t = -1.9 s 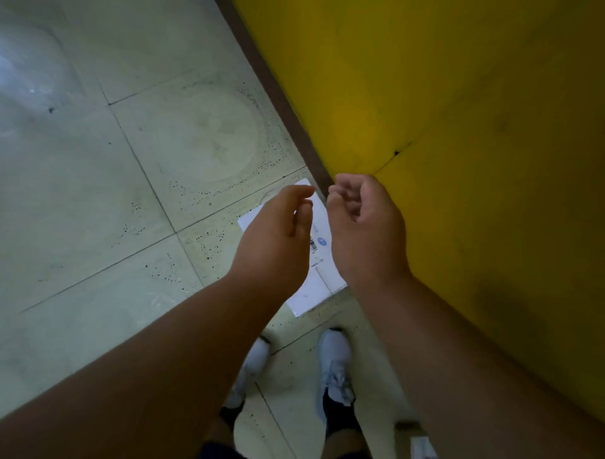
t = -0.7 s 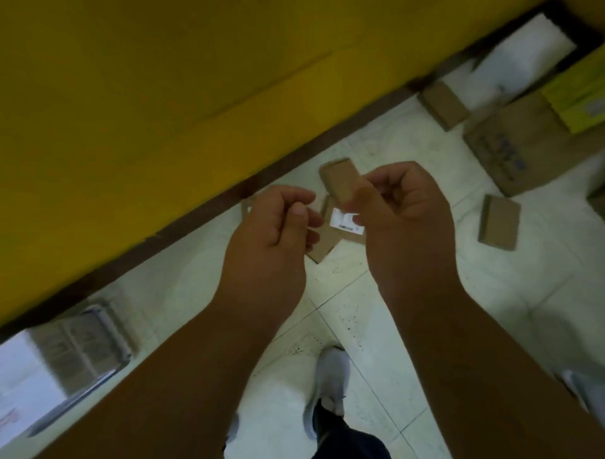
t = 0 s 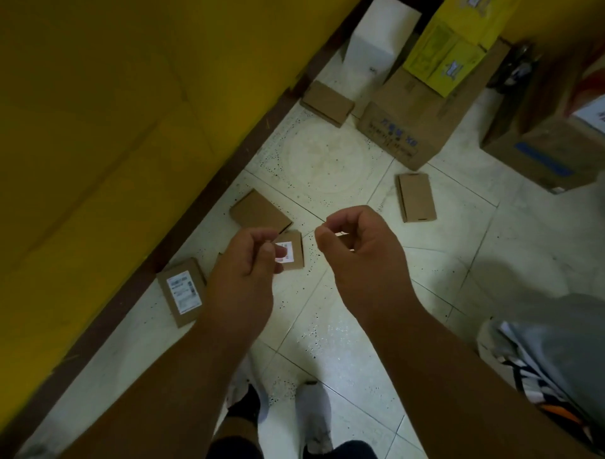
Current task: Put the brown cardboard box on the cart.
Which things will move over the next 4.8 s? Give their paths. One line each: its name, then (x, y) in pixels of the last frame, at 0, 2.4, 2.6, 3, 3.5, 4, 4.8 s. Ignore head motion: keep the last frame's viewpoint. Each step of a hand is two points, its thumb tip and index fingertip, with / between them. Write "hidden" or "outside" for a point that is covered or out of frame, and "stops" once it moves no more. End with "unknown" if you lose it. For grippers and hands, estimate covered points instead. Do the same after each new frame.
flat brown cardboard box with label: hidden (241, 286) (238, 285) (210, 275) (207, 280) (202, 284) (182, 262)
flat brown cardboard box with label: (184, 292) (184, 292) (184, 292) (184, 292) (168, 303) (165, 300) hidden
right hand: (320, 227)/(327, 227) (227, 266)/(235, 263) (220, 267)/(225, 265) (208, 249)/(210, 249) (208, 261)/(212, 268) (209, 264)/(211, 270) (194, 235)/(193, 249)

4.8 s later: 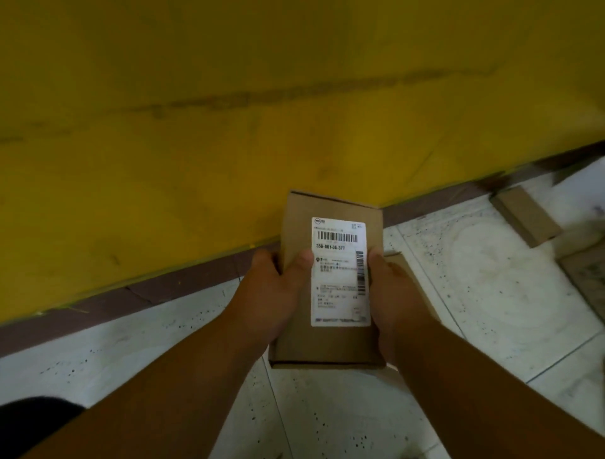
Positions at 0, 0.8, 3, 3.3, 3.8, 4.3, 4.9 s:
flat brown cardboard box with label: (331, 280) (319, 233) outside outside outside stops
left hand: (308, 244)/(292, 250) (283, 201)/(279, 194) unknown
right hand: (373, 250)/(347, 272) (387, 209)/(351, 215) outside outside unknown

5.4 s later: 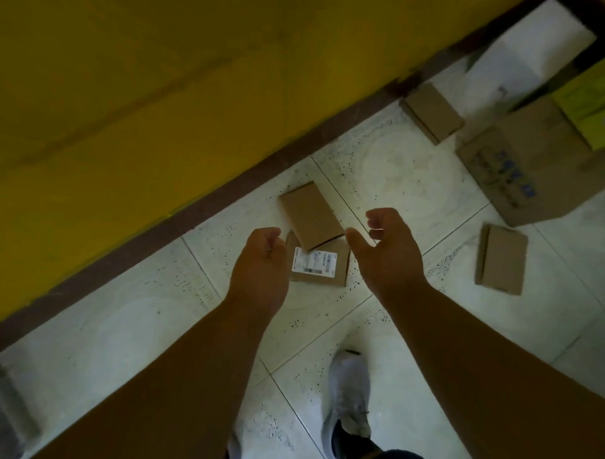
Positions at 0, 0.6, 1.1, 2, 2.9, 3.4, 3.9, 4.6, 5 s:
flat brown cardboard box with label: (311, 216) (310, 219) (302, 217) (321, 266) (304, 202) (285, 229) outside outside outside
flat brown cardboard box with label: (318, 261) (318, 261) (318, 261) (322, 244) hidden hidden hidden hidden hidden
left hand: (277, 236)/(278, 225) (304, 230)/(301, 229) (290, 222)/(299, 235) (302, 261)/(296, 258) (311, 206)/(300, 206) (279, 226)/(262, 220) outside unknown
right hand: (348, 228)/(364, 212) (325, 225)/(336, 211) (316, 223)/(321, 217) (342, 254)/(341, 264) (335, 205)/(320, 209) (303, 203)/(296, 217) outside unknown

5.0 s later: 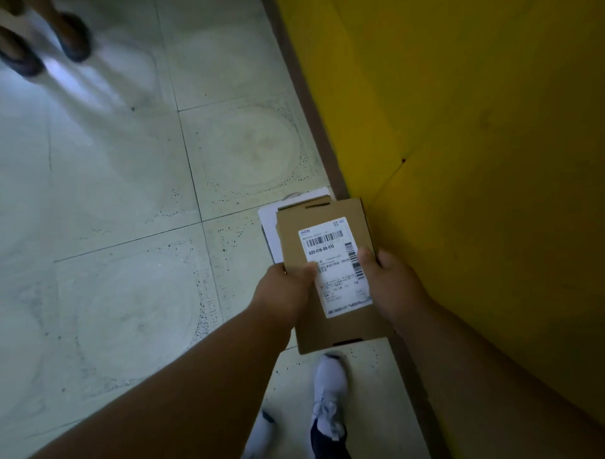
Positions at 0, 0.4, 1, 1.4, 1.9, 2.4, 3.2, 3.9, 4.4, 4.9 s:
flat brown cardboard box with label: (331, 274) (321, 241) (318, 239) (320, 239) (320, 239) hidden hidden hidden hidden hidden
left hand: (311, 259)/(313, 267) (299, 239)/(302, 242) (298, 236)/(283, 228) (318, 249)/(327, 228) outside unknown
right hand: (360, 246)/(353, 268) (339, 220)/(334, 234) (342, 208)/(359, 198) (384, 255)/(392, 238) outside unknown

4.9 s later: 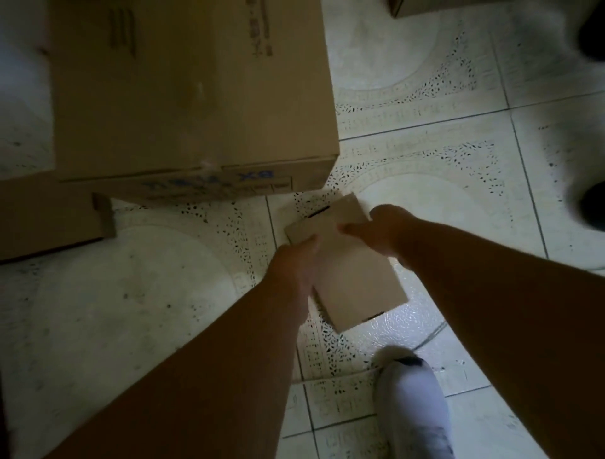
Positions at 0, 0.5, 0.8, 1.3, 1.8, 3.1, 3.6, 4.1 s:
flat brown cardboard box with label: (346, 263) (127, 251) (57, 246) (11, 244) (68, 274) hidden hidden hidden
flat brown cardboard box with label: (52, 216) (52, 216) (52, 216) (46, 269) (114, 314) hidden hidden hidden
left hand: (316, 237)/(315, 247) (50, 219)/(95, 223) (32, 229)/(41, 225) (81, 284)/(74, 260) (106, 311)/(61, 289) unknown
right hand: (339, 220)/(366, 220) (103, 247)/(137, 216) (34, 234)/(56, 229) outside (38, 246)/(60, 224) unknown

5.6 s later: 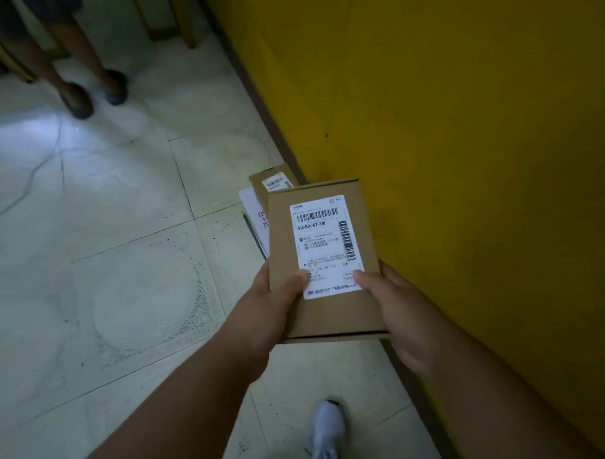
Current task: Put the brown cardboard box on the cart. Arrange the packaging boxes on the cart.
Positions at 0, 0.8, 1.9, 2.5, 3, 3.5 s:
flat brown cardboard box with label: (324, 259) (275, 181) (282, 189) stops
left hand: (305, 269)/(292, 250) (264, 180)/(254, 179) (276, 185)/(268, 182) (259, 131)/(257, 124) (276, 111)/(285, 101) (261, 101)/(277, 100)
right hand: (352, 270)/(345, 247) (285, 166)/(281, 171) (289, 175)/(290, 180) (264, 130)/(268, 124) (290, 116)/(294, 110) (281, 104)/(277, 93)

